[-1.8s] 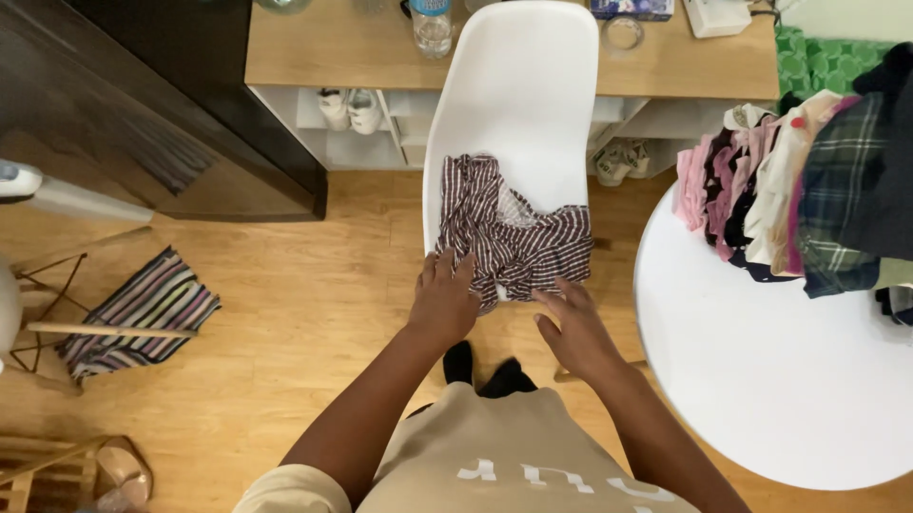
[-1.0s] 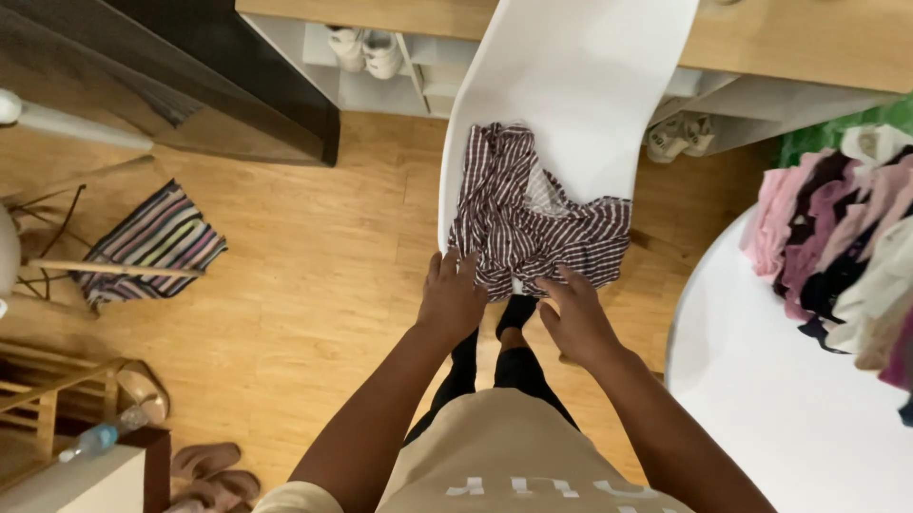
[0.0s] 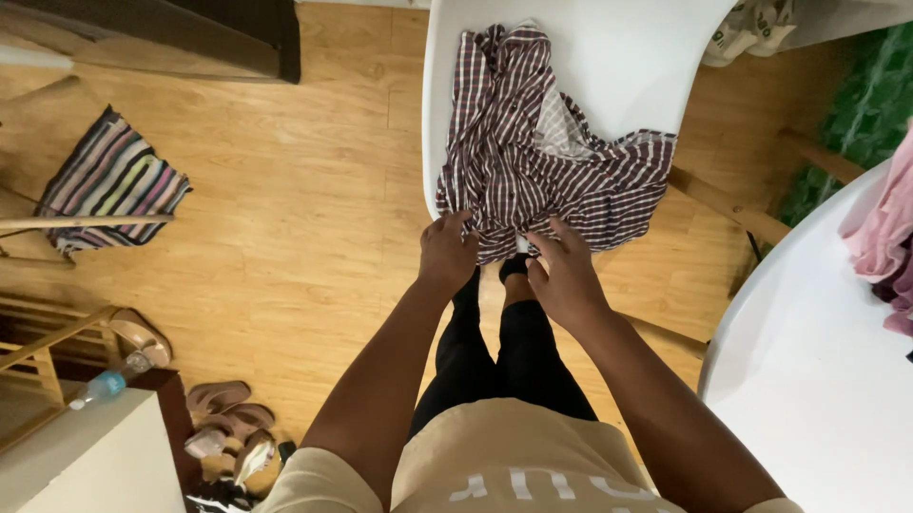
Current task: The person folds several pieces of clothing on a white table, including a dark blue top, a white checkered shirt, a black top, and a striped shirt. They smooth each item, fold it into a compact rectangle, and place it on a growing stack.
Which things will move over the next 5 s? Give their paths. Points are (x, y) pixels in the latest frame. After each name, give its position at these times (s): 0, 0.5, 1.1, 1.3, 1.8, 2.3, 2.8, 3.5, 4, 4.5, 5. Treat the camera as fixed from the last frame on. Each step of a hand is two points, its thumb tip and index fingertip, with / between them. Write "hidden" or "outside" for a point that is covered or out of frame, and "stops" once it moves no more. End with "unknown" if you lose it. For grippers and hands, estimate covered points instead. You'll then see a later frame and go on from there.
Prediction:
maroon and white striped shirt: (531, 164) (531, 164) (542, 168) (541, 161) (542, 189) (544, 299) (598, 348) outside outside outside outside
left hand: (475, 234)/(466, 213) (490, 232)/(488, 207) (506, 226)/(503, 212) (508, 234)/(494, 208) (512, 248)/(513, 240) (508, 336)/(533, 324) (689, 434)/(738, 436) unknown
right hand: (533, 266)/(531, 235) (526, 258)/(526, 231) (530, 263)/(528, 240) (529, 261)/(528, 240) (510, 290)/(525, 259) (562, 426)/(542, 430) unknown

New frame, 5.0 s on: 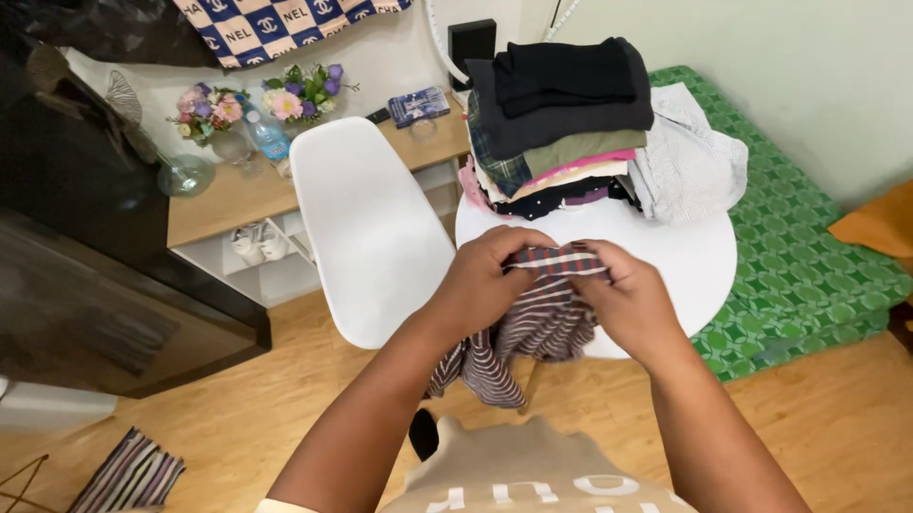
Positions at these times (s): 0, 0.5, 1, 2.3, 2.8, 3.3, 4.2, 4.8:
maroon and white striped shirt: (528, 321) (582, 336) (579, 322) (549, 301) (579, 304) (579, 277) (572, 271) (580, 266)
left hand: (534, 278)/(554, 249) (508, 326)/(507, 314) (416, 271)/(423, 255) (358, 206)/(373, 185) (398, 226)/(389, 210) (444, 226)/(410, 196) (529, 244)/(509, 234) (579, 301)/(564, 277)
right hand: (570, 285)/(562, 254) (670, 259)/(667, 241) (735, 292)/(727, 273) (742, 283)/(726, 277) (831, 311)/(842, 299) (752, 251)/(790, 222) (607, 242)/(622, 226) (606, 232)/(624, 216)

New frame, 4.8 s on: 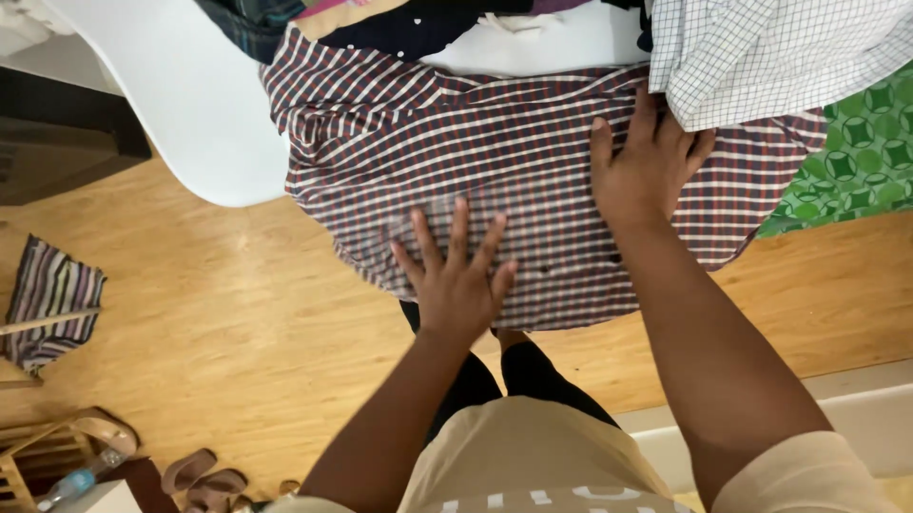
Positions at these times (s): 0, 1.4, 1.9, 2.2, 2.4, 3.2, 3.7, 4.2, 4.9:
maroon and white striped shirt: (535, 192) (505, 189) (483, 188) (485, 185) (491, 184) (537, 210) (546, 244) (554, 267) (529, 259)
left hand: (516, 264)/(501, 216) (461, 196)/(437, 144) (340, 201)/(285, 188) (316, 215)/(349, 216) (303, 229)/(321, 228) (347, 271)/(358, 264) (412, 334)/(387, 283) (412, 334)/(432, 315) (352, 354)/(349, 310)
right hand: (601, 124)/(650, 85) (567, 198)/(557, 163) (549, 218)/(552, 182) (549, 214)/(552, 178) (555, 214)/(556, 178) (583, 322)/(562, 319) (506, 349)/(500, 341) (598, 326)/(565, 313) (700, 323)/(672, 301)

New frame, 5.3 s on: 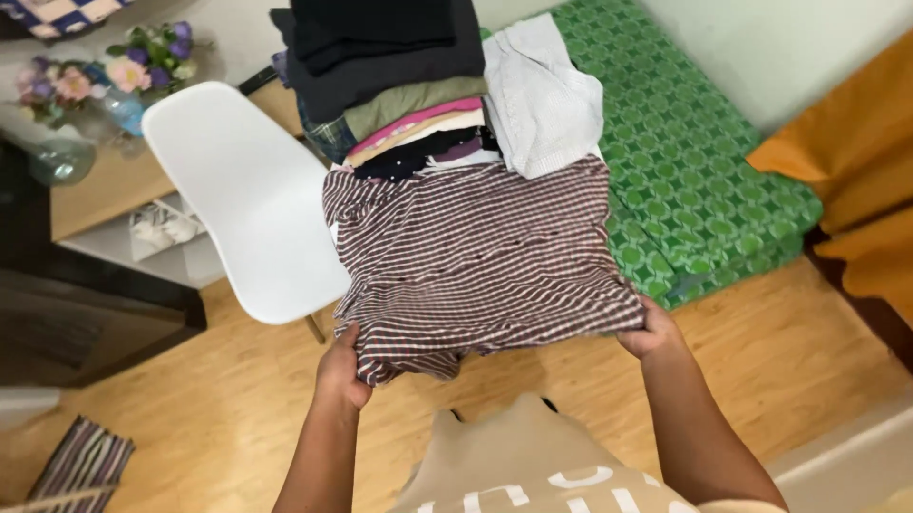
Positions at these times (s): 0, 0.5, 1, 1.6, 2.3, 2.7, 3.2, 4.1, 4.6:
maroon and white striped shirt: (478, 264) (501, 267) (502, 269) (476, 240) (475, 249) (478, 246) (469, 247) (458, 223) (466, 235)
left hand: (355, 322)/(369, 319) (370, 345)/(384, 332) (363, 376)/(373, 370) (330, 279)/(292, 272) (401, 289)/(397, 272) (334, 295)/(341, 282) (363, 242)/(369, 241) (362, 208)/(346, 207) (384, 251)/(369, 239)
right hand: (632, 293)/(620, 281) (679, 250)/(668, 244) (679, 274)/(666, 268) (636, 208)/(643, 197) (559, 239)/(564, 221) (630, 221)/(624, 219) (562, 179)/(572, 175) (572, 163)/(576, 151) (553, 203)/(558, 190)

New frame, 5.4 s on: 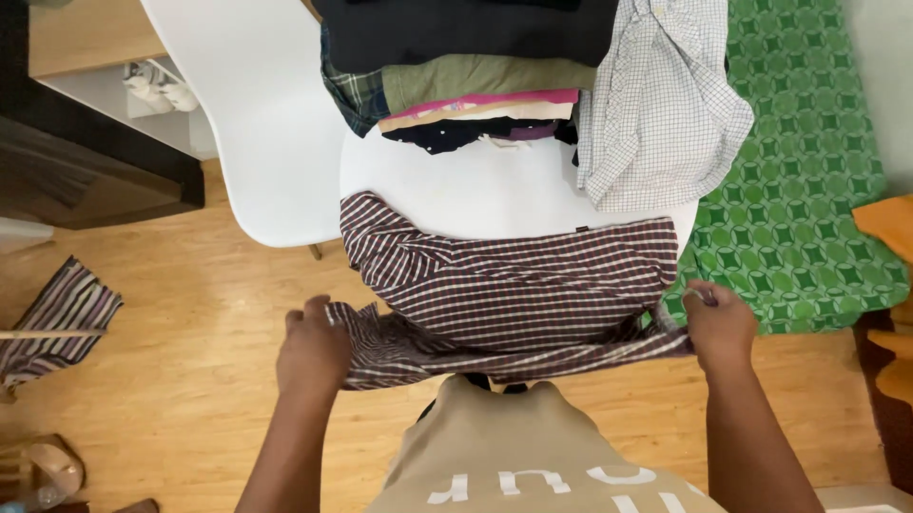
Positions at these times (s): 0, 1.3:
maroon and white striped shirt: (514, 299) (506, 258)
left hand: (336, 324)/(320, 300) (386, 223)/(364, 190)
right hand: (686, 294)/(692, 285) (669, 211)/(678, 197)

